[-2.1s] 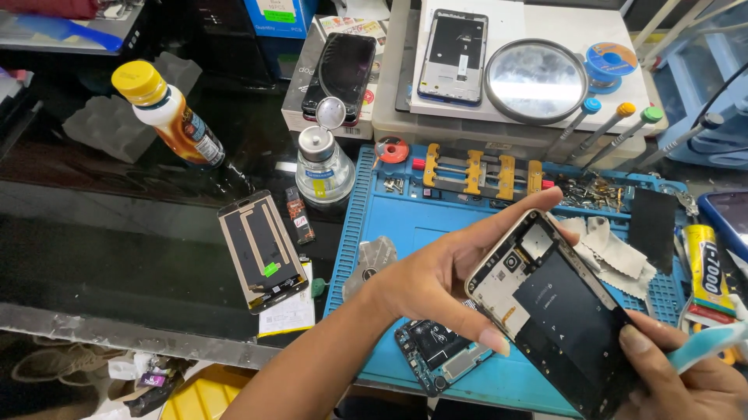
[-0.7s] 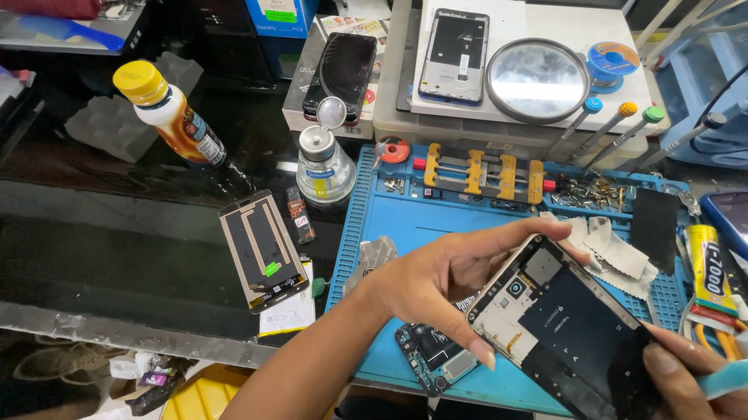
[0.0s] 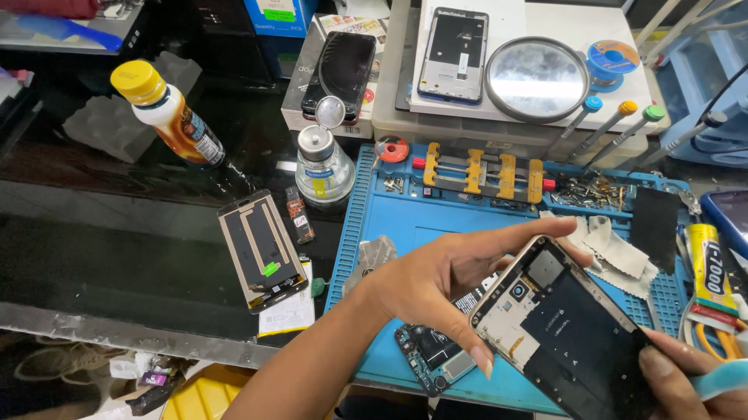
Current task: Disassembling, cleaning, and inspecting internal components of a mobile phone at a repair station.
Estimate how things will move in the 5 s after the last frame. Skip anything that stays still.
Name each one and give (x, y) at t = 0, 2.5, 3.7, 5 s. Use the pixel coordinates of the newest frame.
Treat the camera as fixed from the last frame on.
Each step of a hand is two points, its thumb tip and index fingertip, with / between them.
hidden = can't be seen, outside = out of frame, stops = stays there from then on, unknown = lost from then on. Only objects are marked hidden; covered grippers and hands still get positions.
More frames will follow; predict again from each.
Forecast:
black phone housing frame: (569, 335) (607, 317) (554, 213) (481, 203)
blue and white toothbrush: (721, 379) hidden (730, 200) (638, 280)
left hand: (491, 353)/(571, 221) (514, 276)/(552, 221) (500, 239)/(481, 192) (543, 266)/(489, 205)
right hand: (644, 349)/(644, 332) (677, 397)/(678, 365) (719, 255)/(707, 233) (549, 291)/(558, 274)

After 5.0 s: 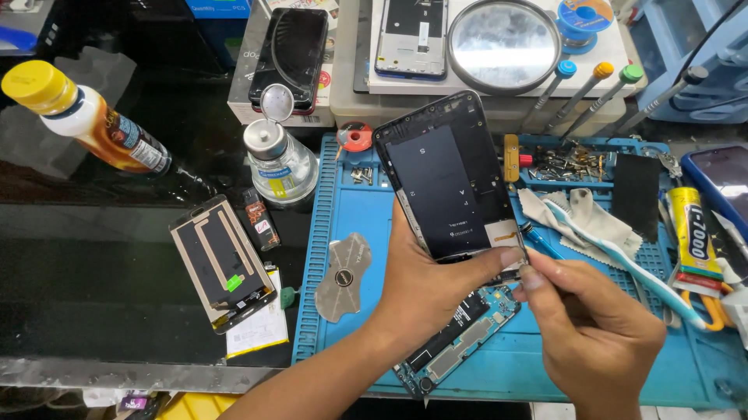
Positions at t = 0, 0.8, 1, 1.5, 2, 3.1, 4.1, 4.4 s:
black phone housing frame: (450, 187) (444, 185) (447, 186) (449, 187) (450, 187) (459, 189) (373, 149) (310, 207)
left hand: (518, 252)/(458, 188) (511, 252)/(453, 185) (514, 254)/(456, 189) (518, 258)/(461, 189) (517, 258)/(462, 193) (521, 254)/(466, 199) (440, 193)/(387, 154) (383, 255)/(333, 212)
right hand: (529, 274)/(538, 256) (522, 274)/(532, 253) (528, 275)/(540, 260) (527, 277)/(540, 261) (530, 281)/(541, 264) (537, 278)/(547, 254) (469, 365)/(433, 288) (468, 375)/(426, 286)

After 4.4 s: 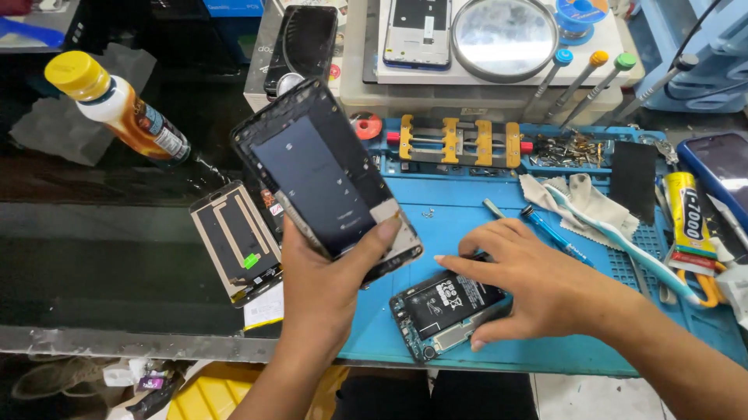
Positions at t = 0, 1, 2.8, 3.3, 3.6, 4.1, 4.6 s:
black phone housing frame: (327, 181) (460, 289) (460, 289) (462, 291) (462, 290) (462, 292) (468, 298)
phone chassis with battery and circuit board: (453, 307) (488, 185) (504, 198) stops
left hand: (394, 224)/(347, 187) (436, 320)/(426, 276) (431, 298)/(420, 273) (423, 294)/(410, 270) (418, 289)/(407, 269) (405, 282)/(397, 269) (399, 282)/(394, 274)
right hand: (472, 345)/(432, 263) (490, 220)/(494, 151) outside (591, 322)/(596, 313) (598, 323)/(598, 315) stops

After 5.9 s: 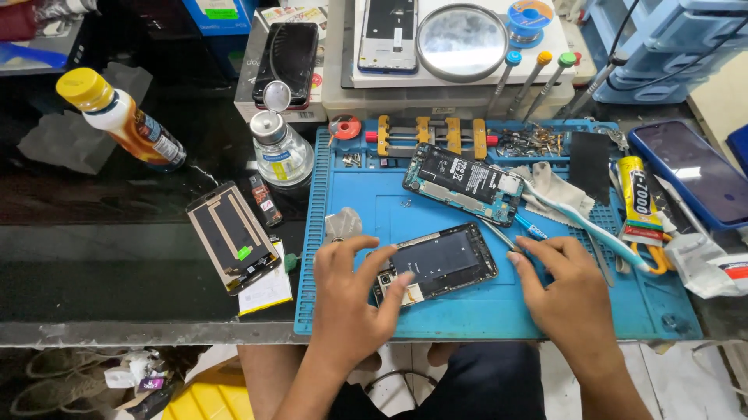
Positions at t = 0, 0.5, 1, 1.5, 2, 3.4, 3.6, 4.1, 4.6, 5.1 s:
black phone housing frame: (432, 266) (431, 261) (414, 242) stops
phone chassis with battery and circuit board: (463, 184) (463, 184) (463, 184) (463, 184) (476, 172) (458, 175) (450, 146) (430, 138) (424, 130) (424, 130)
metal craft knife: (500, 236) (517, 242) (530, 249) stops
black rectangular sheet: (589, 167) (589, 167) (589, 167) (589, 167) (589, 167) (528, 193) (520, 160) (487, 143) (461, 151) (460, 163)
left hand: (409, 280)/(397, 253) (416, 294)/(404, 244) (405, 281)/(394, 228) (517, 197)/(520, 193) (473, 138)/(434, 177) (423, 156)/(406, 172) (409, 138)/(400, 148) (399, 139)/(376, 135) (467, 155)/(466, 151) (466, 148)/(473, 144)
right hand: (517, 259)/(520, 238) (554, 271)/(550, 254) (572, 281)/(568, 263) (577, 275)/(569, 256) (611, 188)/(613, 175) (529, 160)/(519, 173) (527, 126)/(511, 133) (499, 109)/(490, 110) (492, 148)/(488, 131) (502, 154)/(503, 134)

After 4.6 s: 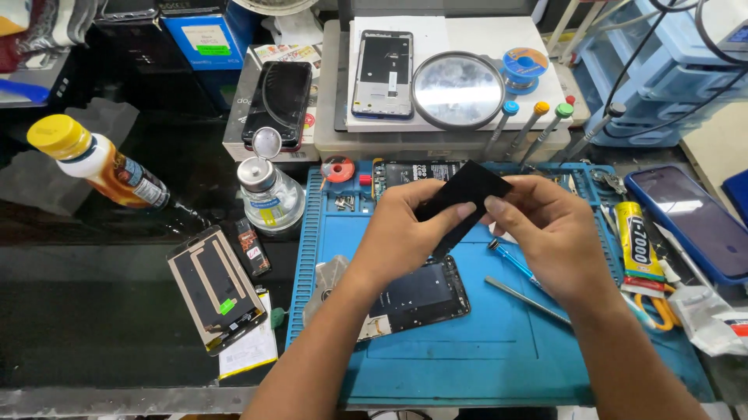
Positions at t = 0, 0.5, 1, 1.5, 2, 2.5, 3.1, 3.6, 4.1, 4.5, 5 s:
black rectangular sheet: (462, 205) (462, 218) (463, 217) (442, 196) (444, 200) (443, 197) (440, 198) (433, 194) (424, 186) (421, 183) (416, 182)
yellow T-7000 glue tube: (638, 245) (638, 245) (638, 245) (638, 245) (638, 245) (632, 233) (647, 245) (654, 241) (654, 228) (649, 213) (650, 214)
orange-handled scissors: (653, 308) (653, 308) (653, 308) (653, 308) (653, 308) (653, 308) (638, 276) (639, 276) (641, 265) (633, 253) (626, 257)
left hand: (470, 213)/(468, 207) (469, 209)/(476, 202) (467, 207)/(479, 186) (442, 181)/(450, 171) (444, 184)/(450, 174) (443, 182)/(449, 175) (441, 184)/(450, 176) (434, 181)/(441, 170) (422, 173)/(430, 163) stops
right hand: (495, 205)/(490, 185) (505, 211)/(505, 189) (512, 211)/(505, 185) (675, 185)/(642, 210) (616, 272)/(645, 245) (635, 280)/(627, 271) (656, 299)/(654, 262) (652, 301)/(653, 256) (654, 292)/(662, 238) (642, 280)/(647, 225) (641, 278)/(637, 224)

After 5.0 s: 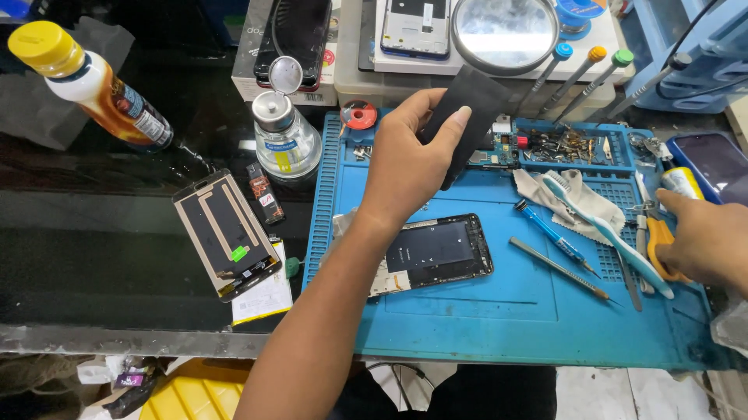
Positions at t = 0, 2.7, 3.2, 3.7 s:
black rectangular sheet: (463, 125) (471, 119) (494, 124) (533, 202)
orange-handled scissors: (656, 228) hidden hidden (629, 233)
left hand: (464, 113)/(470, 103) (467, 120)/(472, 116) (476, 148)/(493, 118) (520, 204)/(528, 184)

